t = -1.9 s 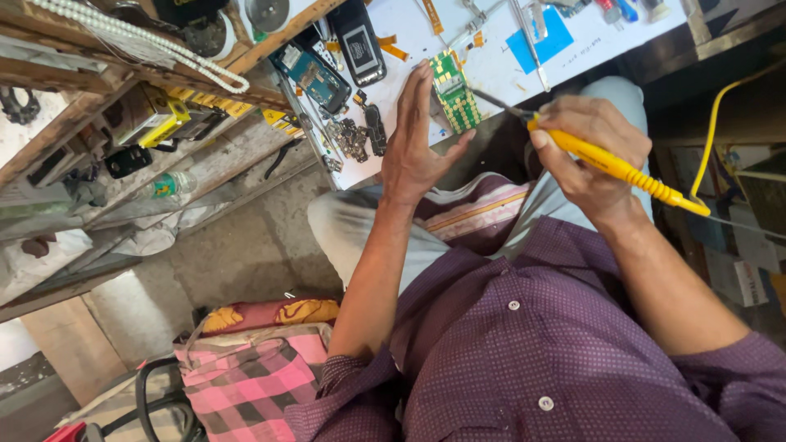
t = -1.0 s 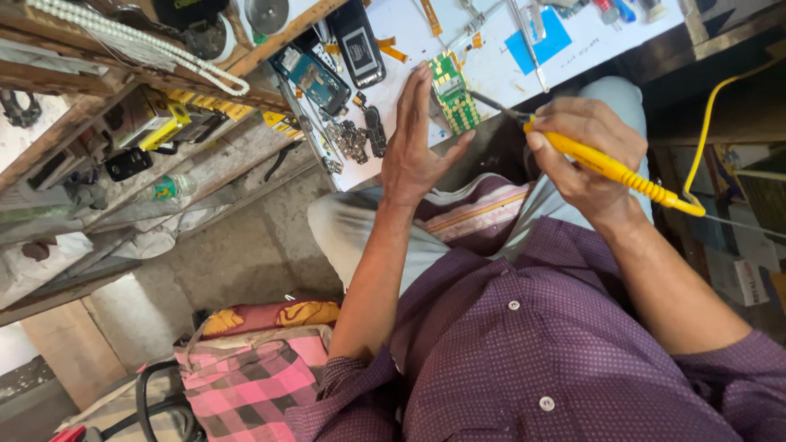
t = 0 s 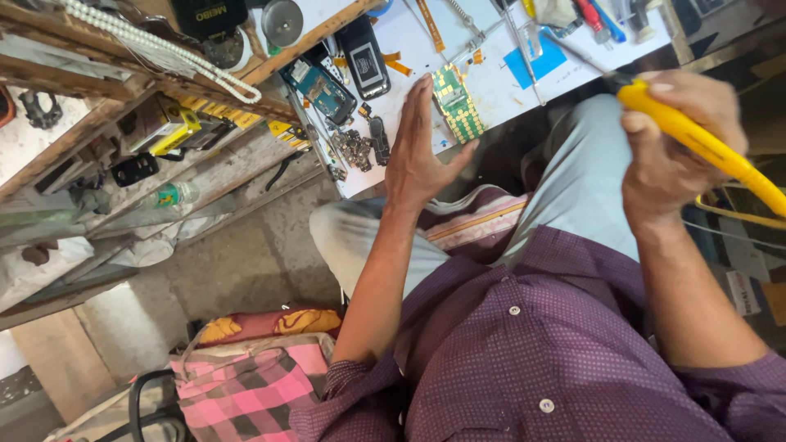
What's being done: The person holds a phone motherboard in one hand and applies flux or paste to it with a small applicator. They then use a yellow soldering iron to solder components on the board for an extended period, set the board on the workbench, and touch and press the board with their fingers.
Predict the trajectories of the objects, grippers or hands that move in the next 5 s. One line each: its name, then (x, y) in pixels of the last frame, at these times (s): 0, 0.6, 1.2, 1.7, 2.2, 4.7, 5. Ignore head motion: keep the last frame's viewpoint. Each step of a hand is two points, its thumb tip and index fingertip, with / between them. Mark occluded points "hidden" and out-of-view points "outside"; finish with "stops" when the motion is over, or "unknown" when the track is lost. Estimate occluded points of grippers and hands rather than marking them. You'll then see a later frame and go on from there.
yellow soldering iron: (683, 129) outside hidden hidden hidden hidden hidden
green phone motherboard: (457, 104) (459, 101) (457, 108) (448, 134) (456, 120) (451, 111) (450, 116)
small whitish cleaning rag: (555, 12) (555, 12) (555, 12) (555, 12) (555, 12) hidden (442, 106)
left hand: (473, 141)/(424, 79) (476, 133)/(428, 70) (472, 138)/(422, 78) (460, 170)/(416, 106) (474, 152)/(426, 92) stops
right hand: (623, 110)/(654, 93) outside unknown

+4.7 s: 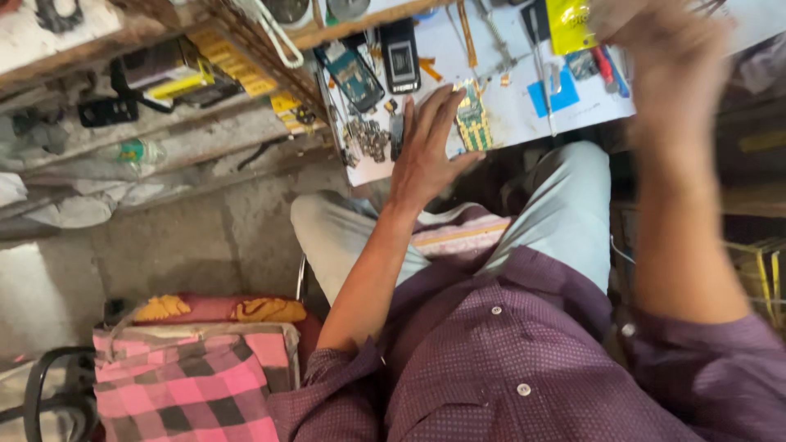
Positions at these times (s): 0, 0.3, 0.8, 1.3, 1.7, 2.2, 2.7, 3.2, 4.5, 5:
small whitish cleaning rag: hidden (474, 107) (501, 105) (506, 102) (467, 114) (490, 112) (513, 111) (478, 125) hidden hidden
left hand: (478, 159)/(459, 91) (478, 160)/(457, 90) (480, 159)/(455, 91) (482, 160)/(456, 90) (484, 162)/(455, 87) (485, 164)/(462, 93) (490, 167)/(472, 112) (489, 167)/(466, 101) stops

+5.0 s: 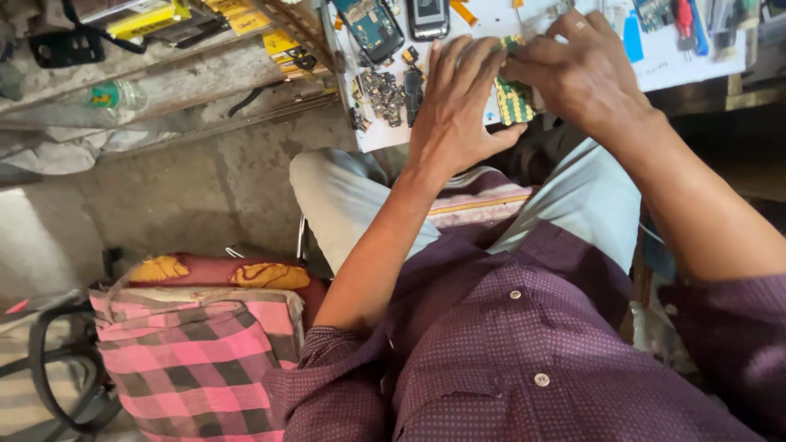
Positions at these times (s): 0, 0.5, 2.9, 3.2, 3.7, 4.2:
small whitish cleaning rag: hidden (596, 83) hidden (503, 79) (533, 58) (535, 65)
left hand: (518, 128)/(499, 50) (511, 125)/(498, 51) (504, 129)/(490, 55) (506, 130)/(486, 46) (508, 126)/(489, 44) (513, 130)/(503, 16)
right hand: (539, 82)/(514, 76) (597, 87)/(596, 77) (614, 29)/(614, 17) (530, 96)/(514, 74) (566, 75)/(547, 57) (555, 78)/(541, 56)

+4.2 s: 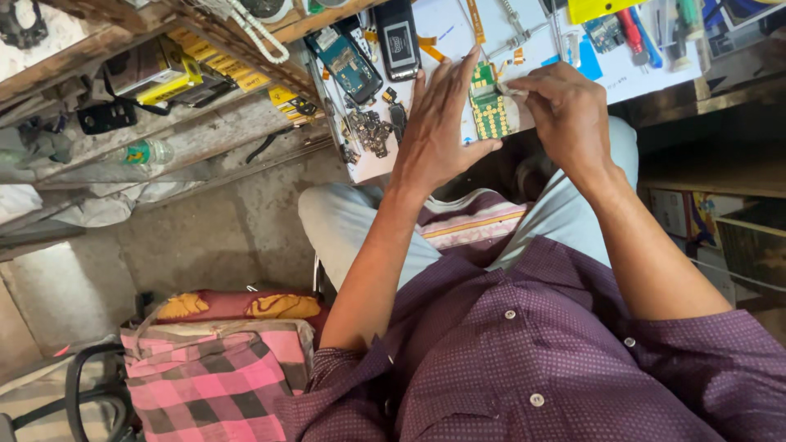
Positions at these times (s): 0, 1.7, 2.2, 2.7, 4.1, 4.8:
green phone motherboard: (488, 102) (490, 115) (495, 114) (499, 113) (488, 96) (490, 85)
left hand: (498, 149)/(471, 50) (502, 145)/(470, 87) unknown

